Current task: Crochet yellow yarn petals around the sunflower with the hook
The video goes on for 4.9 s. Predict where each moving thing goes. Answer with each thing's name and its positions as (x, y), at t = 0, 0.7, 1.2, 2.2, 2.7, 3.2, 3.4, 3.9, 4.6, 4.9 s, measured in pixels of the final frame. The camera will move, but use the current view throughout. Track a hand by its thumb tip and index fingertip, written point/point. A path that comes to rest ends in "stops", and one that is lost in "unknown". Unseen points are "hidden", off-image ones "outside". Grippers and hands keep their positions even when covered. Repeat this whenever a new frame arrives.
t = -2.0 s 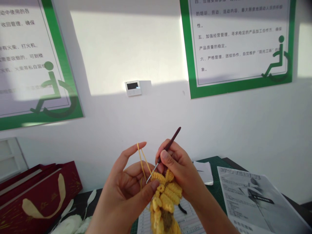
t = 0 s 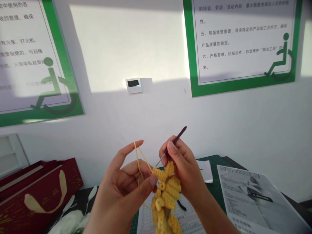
crochet hook with dark red handle: (169, 148) (192, 157) (206, 147) (180, 163) (178, 163) (178, 163) stops
yellow crocheted sunflower: (166, 200) (170, 198) (166, 195) (166, 205) (169, 207) (170, 207) (169, 207) (168, 204) (166, 203) (165, 203)
yellow yarn strand: (138, 153) (149, 152) (137, 149) (105, 165) (109, 165) (115, 166) (117, 167) (122, 151) (125, 153) (125, 151)
left hand: (159, 167)/(141, 142) (167, 167)/(153, 143) (160, 162)/(132, 134) (81, 162)/(71, 187) unknown
right hand: (167, 140)/(165, 152) (173, 155)/(180, 167) (181, 144)/(172, 147) (158, 171)/(161, 174) (159, 172)/(161, 176) (159, 171)/(161, 176) (158, 171)/(160, 176) (158, 169)/(161, 174) stops

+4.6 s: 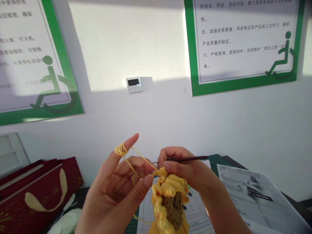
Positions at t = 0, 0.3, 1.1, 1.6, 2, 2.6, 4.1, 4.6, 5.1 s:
crochet hook with dark red handle: (180, 159) (179, 160) (180, 160) (180, 163) (180, 168) (179, 167) (186, 147) (184, 149) (182, 149)
yellow crocheted sunflower: (170, 201) (169, 202) (167, 202) (166, 203) (157, 202) (157, 202) (153, 191) stops
left hand: (153, 174)/(133, 138) (160, 171)/(131, 135) (162, 170)/(132, 135) (163, 173)/(132, 135) (162, 173)/(130, 136) (161, 171)/(131, 137) (152, 160)/(126, 137) stops
right hand: (160, 166)/(163, 171) (160, 166)/(162, 171) (159, 167)/(162, 171) (159, 169)/(160, 171) (162, 188)/(161, 177) (159, 183)/(160, 176) (182, 139)/(176, 153) (179, 139)/(174, 155) (177, 140)/(173, 157)

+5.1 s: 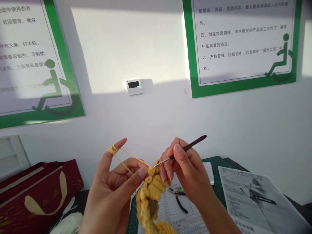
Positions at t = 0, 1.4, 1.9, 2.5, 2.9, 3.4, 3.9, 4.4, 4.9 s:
crochet hook with dark red handle: (180, 151) (177, 152) (174, 151) (168, 152) (163, 154) (176, 171) (171, 155) (177, 151) (186, 152)
yellow crocheted sunflower: (151, 196) (151, 197) (150, 197) (154, 199) (152, 199) (153, 191) (164, 191) (162, 198) (162, 199)
yellow yarn strand: (120, 153) (119, 153) (117, 152) (119, 152) (113, 153) (107, 152) (122, 153) (124, 154) (125, 154)
left hand: (149, 163)/(125, 139) (149, 166)/(125, 140) (148, 165)/(123, 139) (149, 167)/(124, 140) (146, 166)/(120, 138) (149, 166)/(111, 137) (154, 168)/(129, 140) (153, 168)/(129, 141) (154, 169)/(132, 142)
right hand: (175, 143)/(171, 160) (174, 143)/(169, 160) (169, 147)/(168, 158) (165, 149)/(164, 157) (162, 149)/(161, 156) (153, 169)/(155, 172) (166, 156)/(168, 160) (174, 151)/(174, 155) (177, 157)/(176, 160)

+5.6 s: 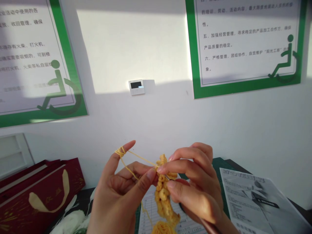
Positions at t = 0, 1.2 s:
crochet hook with dark red handle: (202, 220) (192, 152)
right hand: (170, 176)/(172, 194) (183, 152)/(177, 158)

